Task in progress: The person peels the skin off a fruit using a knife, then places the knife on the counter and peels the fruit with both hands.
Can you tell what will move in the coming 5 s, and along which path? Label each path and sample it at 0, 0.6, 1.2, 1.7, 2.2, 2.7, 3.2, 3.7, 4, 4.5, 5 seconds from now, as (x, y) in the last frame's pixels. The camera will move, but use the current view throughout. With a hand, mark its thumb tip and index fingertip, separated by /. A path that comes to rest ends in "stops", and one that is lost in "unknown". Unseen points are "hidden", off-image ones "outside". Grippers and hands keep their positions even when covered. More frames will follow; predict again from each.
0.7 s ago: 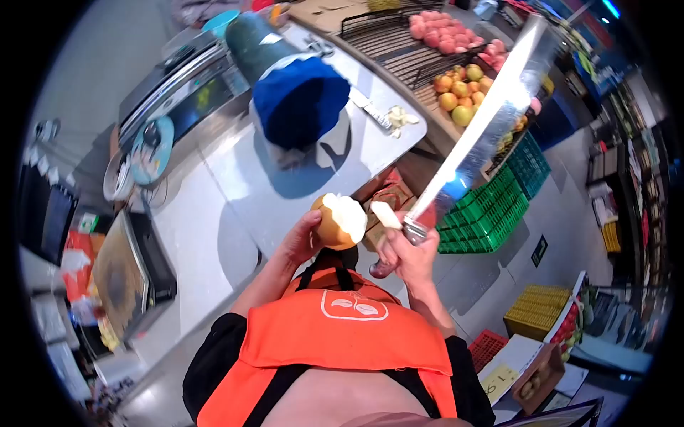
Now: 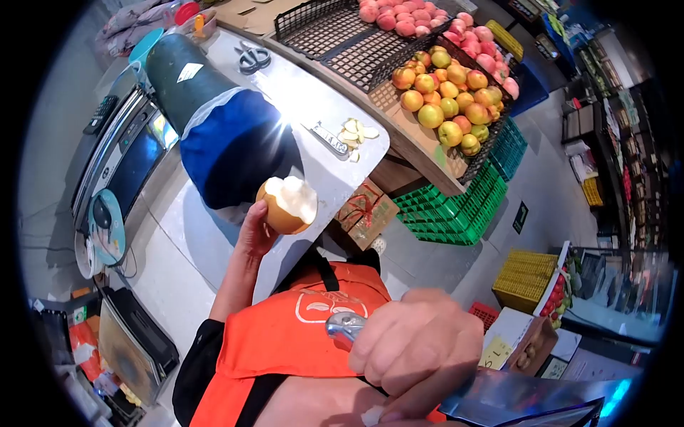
partly peeled brown pear: (286, 205) (322, 213) (274, 210) (323, 163) (406, 188) (405, 194) (407, 188) (400, 172) (399, 164) (407, 166) (413, 157)
long steel knife: (486, 393) (346, 100) (286, 99) (300, 98) stops
bunch of pear peels: (356, 135) (356, 135) (356, 135) (356, 135) (356, 135) (356, 135) (358, 130) (348, 125) (382, 119) (418, 154) (423, 144)
left hand: (262, 203)/(282, 187) (302, 224)/(308, 203) (259, 219)/(264, 204) (326, 172)/(303, 151) (402, 187)/(385, 147) (366, 128)/(345, 122) (364, 134)/(352, 128) (354, 125)/(348, 119) (393, 122)/(386, 113) (418, 153)/(417, 140) (422, 148)/(425, 130)
right hand: (466, 413)/(401, 406) (382, 137)/(385, 120) (331, 109)/(333, 84) (348, 153)/(337, 153) (419, 177)/(400, 172) (417, 179)/(400, 178) (418, 172)/(402, 171) (412, 158)/(396, 156) (413, 151)/(396, 148) (424, 144)/(398, 143) (427, 143)/(406, 137)

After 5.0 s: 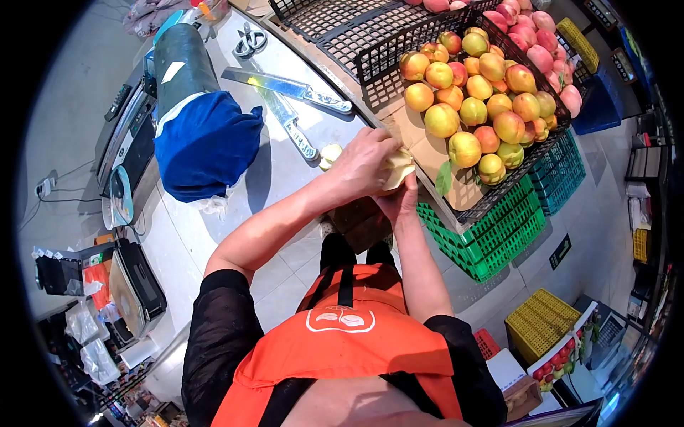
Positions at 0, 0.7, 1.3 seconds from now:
partly peeled brown pear: (391, 178) (374, 162) (381, 176)
bunch of pear peels: (398, 167) (378, 163) (397, 178)
left hand: (388, 174)/(399, 148) (372, 173)/(370, 153) (331, 176)/(327, 149)
right hand: (412, 163)/(390, 149) (399, 148)/(368, 141) (420, 169)/(383, 156)

